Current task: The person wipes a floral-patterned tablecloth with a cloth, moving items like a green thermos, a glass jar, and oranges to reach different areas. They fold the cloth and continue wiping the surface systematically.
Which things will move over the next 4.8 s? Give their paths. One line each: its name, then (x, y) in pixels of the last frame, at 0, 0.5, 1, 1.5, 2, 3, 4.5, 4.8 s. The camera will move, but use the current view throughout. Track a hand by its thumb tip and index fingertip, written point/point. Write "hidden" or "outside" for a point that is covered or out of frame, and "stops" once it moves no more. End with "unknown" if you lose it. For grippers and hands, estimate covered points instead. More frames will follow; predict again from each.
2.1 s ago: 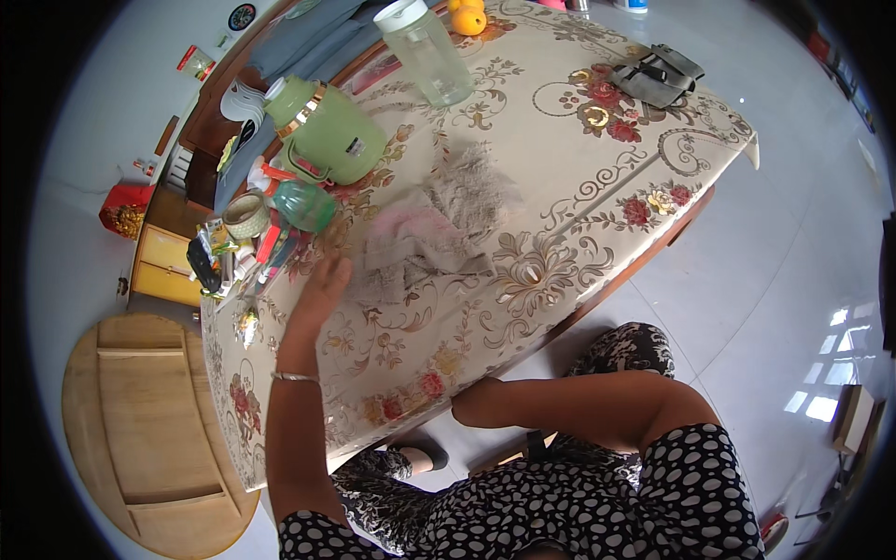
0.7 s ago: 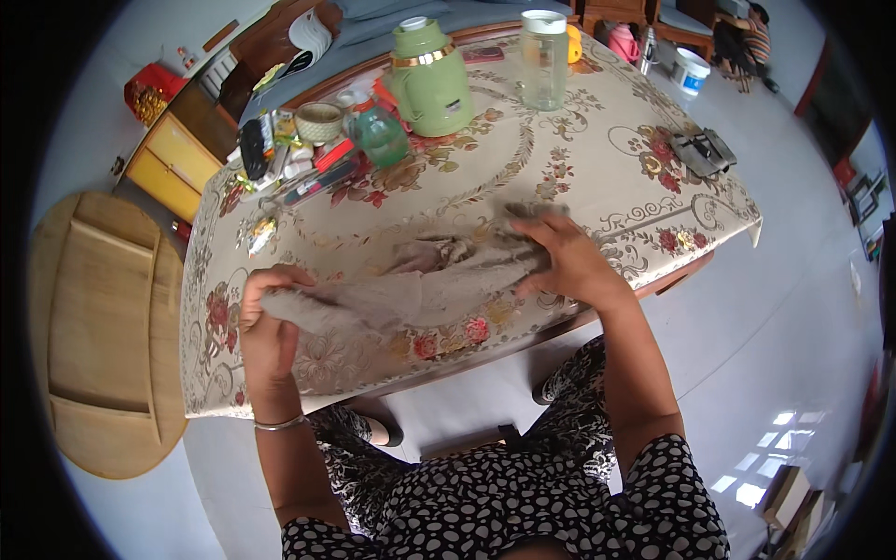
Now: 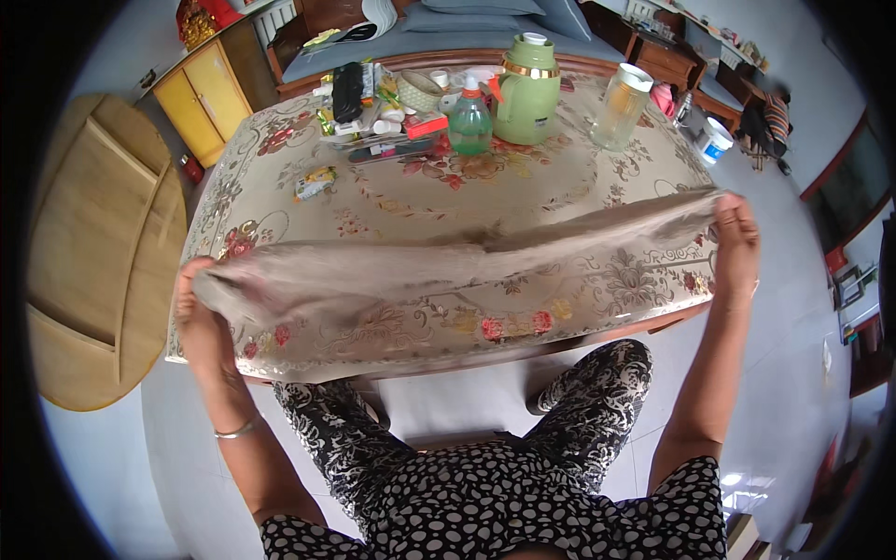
gray cloth with pink stripe: (455, 266) (429, 175) (469, 248) (460, 252) (444, 147) (379, 272) (415, 327) (463, 126)
left hand: (205, 278)/(207, 260) (152, 187)/(159, 163) (255, 303)/(259, 292) (256, 294)/(252, 271) (189, 134)/(196, 117) (289, 310)/(302, 313) (182, 159)/(197, 131) (203, 84)/(221, 59)
right hand: (721, 201)/(715, 196) (704, 131)/(700, 130) (653, 248)/(659, 241) (685, 250)/(682, 258) (717, 132)/(712, 127) (371, 231)/(365, 202) (694, 95)/(676, 76) (734, 89)/(719, 75)

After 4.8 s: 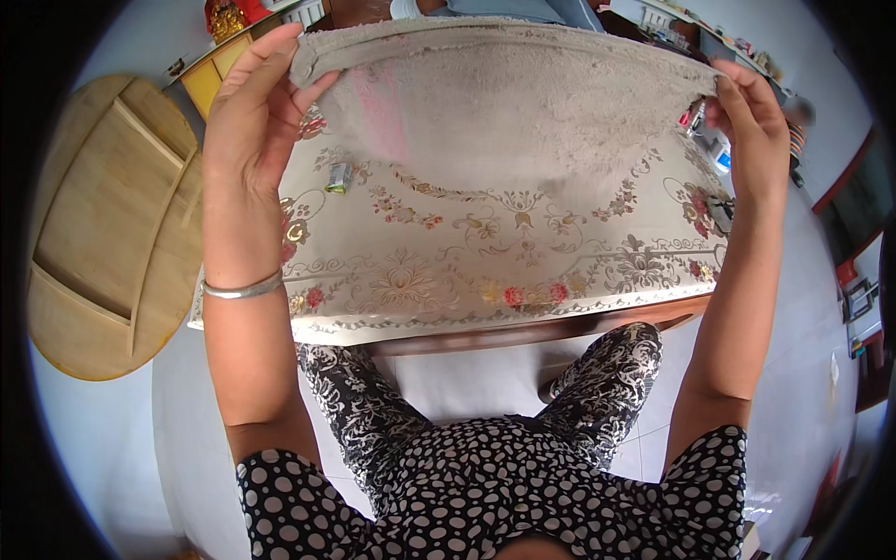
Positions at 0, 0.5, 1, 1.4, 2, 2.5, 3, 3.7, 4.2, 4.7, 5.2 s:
gray cloth with pink stripe: (504, 105) (501, 277) (505, 229) (505, 221) (522, 215) (524, 248) (534, 248) (544, 237) (546, 230) (526, 254) (522, 261)
left hand: (288, 51)/(304, 34) (386, 347)/(389, 342) (390, 185)/(396, 178) (411, 264)/(412, 240) (395, 186)/(396, 180) (433, 220)/(433, 199) (442, 228)/(441, 209) (463, 297)/(467, 281) (453, 277)/(464, 239) (412, 272)/(435, 259) (524, 227)/(540, 222)
right hand: (719, 82)/(707, 72) (617, 360)/(616, 353) (612, 196)/(609, 190) (598, 266)/(598, 238) (635, 183)/(639, 173) (617, 218)/(625, 211) (608, 219)/(614, 214) (652, 239)/(642, 227) (487, 289)/(488, 277) (490, 320)/(491, 299) (595, 234)/(605, 226)

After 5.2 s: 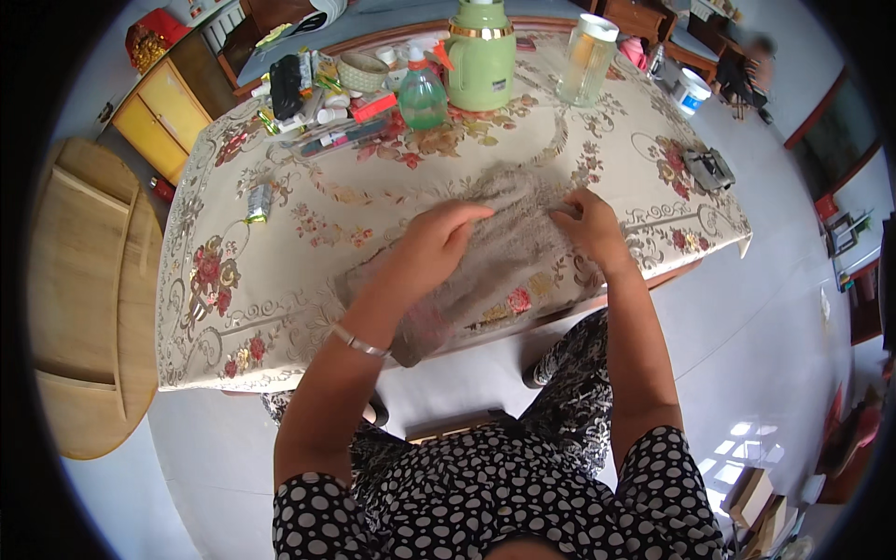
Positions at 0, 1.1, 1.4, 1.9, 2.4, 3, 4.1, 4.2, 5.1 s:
gray cloth with pink stripe: (473, 262) (470, 256) (469, 258) (419, 282) (452, 278) (436, 272) (367, 311) (367, 306) (586, 164)
left hand: (467, 227)/(486, 216) (470, 170)/(467, 165) (400, 213)/(401, 202) (347, 280)/(351, 269) (440, 265)/(445, 256) (466, 349)/(458, 308) (332, 303)/(332, 276) (325, 301)/(325, 275) (303, 294)/(301, 281)
right hand: (556, 214)/(568, 203) (555, 211)/(563, 193) (557, 208)/(560, 192) (479, 270)/(493, 242) (510, 256)/(533, 241) (502, 264)/(516, 258) (372, 356)/(354, 306) (372, 352)/(353, 304) (580, 167)/(584, 154)

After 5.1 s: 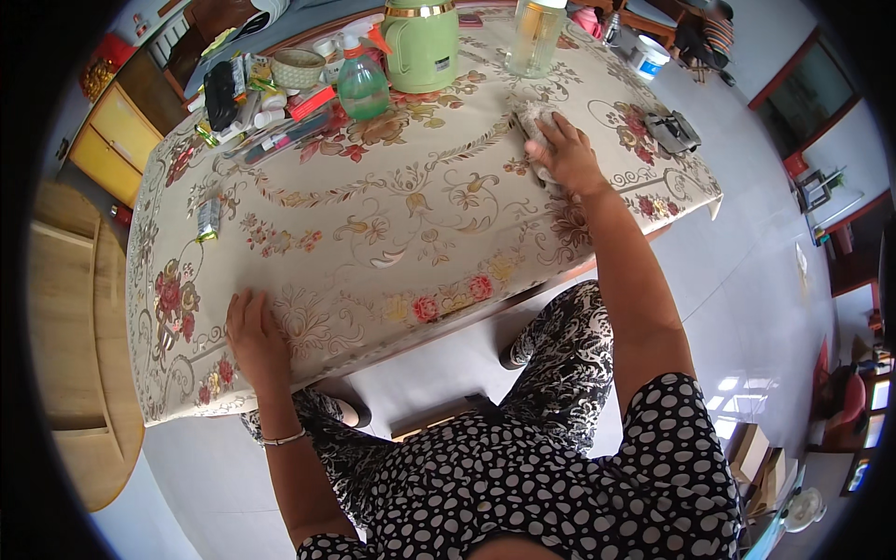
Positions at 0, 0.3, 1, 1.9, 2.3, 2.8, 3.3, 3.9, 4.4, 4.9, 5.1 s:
gray cloth with pink stripe: (539, 136) (526, 124) (357, 163) (443, 118) (479, 87) (527, 115) (630, 180) (273, 318) (572, 150) (599, 151) (495, 162)
left hand: (261, 309)/(258, 296) (263, 309)/(260, 297) (272, 313)/(269, 301) (259, 317)/(256, 310) (256, 320)/(256, 315) (254, 316)/(254, 311) (262, 310)/(257, 302) (240, 319)/(237, 302) (244, 316)/(240, 303) (252, 314)/(249, 302) (255, 315)/(251, 300)
right hand: (533, 139)/(537, 126) (513, 144)/(529, 116) (348, 186)/(339, 155) (439, 129)/(441, 105) (474, 91)/(482, 73) (523, 134)/(529, 110) (623, 187)/(633, 165) (292, 339)/(273, 316) (567, 168)/(576, 144) (589, 169)/(601, 142) (488, 190)/(489, 152)

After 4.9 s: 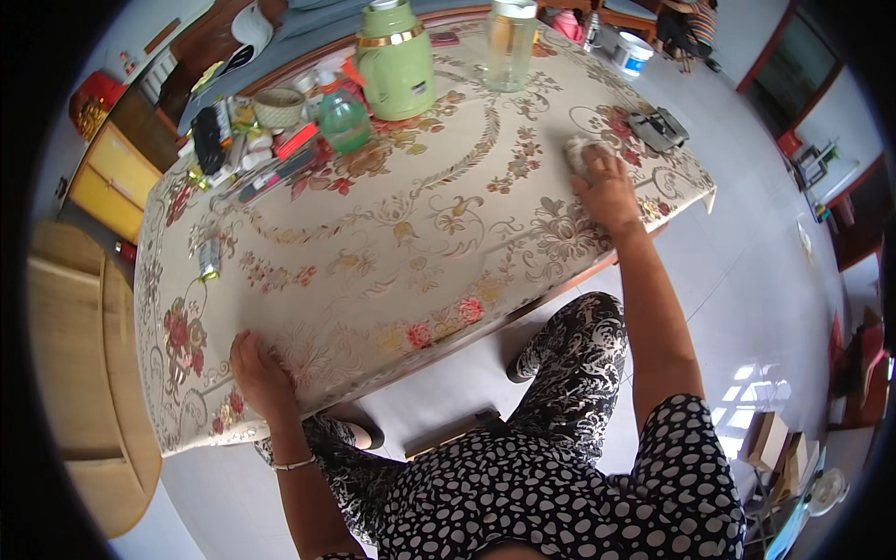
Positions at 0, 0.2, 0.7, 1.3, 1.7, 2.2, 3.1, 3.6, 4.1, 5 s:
gray cloth with pink stripe: (585, 158) (480, 182) (297, 354) (638, 187) (616, 182) (341, 327) (523, 255) (657, 195) (652, 228) (377, 410)
left hand: (258, 347)/(254, 336) (261, 349)/(256, 334) (256, 350)/(251, 336) (253, 348)/(252, 338) (256, 347)/(253, 337) (253, 343)/(251, 332) (234, 355)/(230, 343) (236, 350)/(232, 339) (237, 347)/(233, 336) (246, 345)/(241, 334)
right hand: (577, 178)/(587, 149) (476, 211)/(473, 173) (333, 377)/(303, 356) (633, 196)/(640, 171) (617, 200)/(622, 175) (364, 362)/(336, 327) (554, 273)/(533, 256) (655, 221)/(660, 187) (663, 207)/(665, 205) (387, 437)/(379, 394)

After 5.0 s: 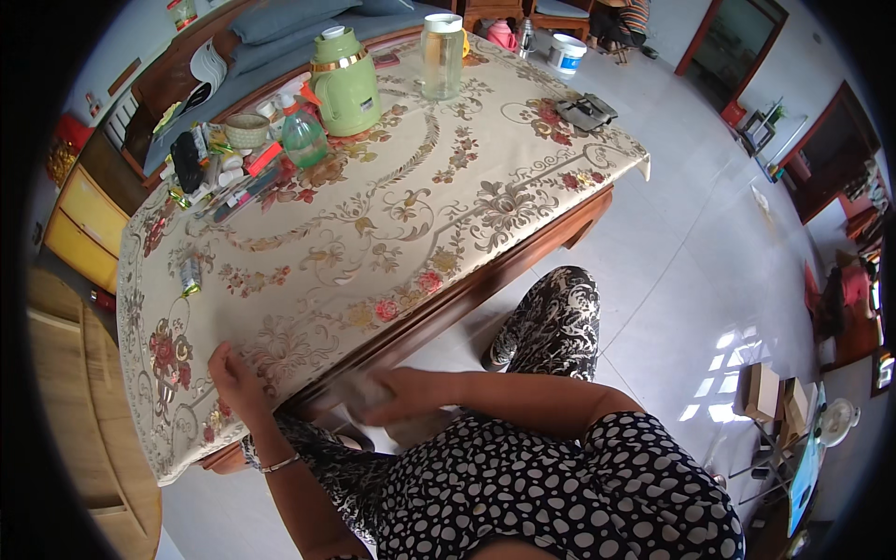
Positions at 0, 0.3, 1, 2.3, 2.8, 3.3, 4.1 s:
gray cloth with pink stripe: (357, 393) (346, 315) (543, 181) (328, 220) (552, 141) (345, 222) (359, 153)
left hand: (229, 354)/(224, 344) (232, 353)/(227, 343) (228, 358)/(224, 351) (239, 355)/(235, 345) (243, 354)/(238, 345) (248, 353)/(243, 343) (247, 359)/(244, 350)
right hand: (370, 416)/(358, 381) (367, 352)/(345, 303) (538, 195)/(544, 168) (334, 244)/(320, 219) (546, 154)/(552, 133) (361, 247)/(345, 214) (377, 166)/(363, 149)

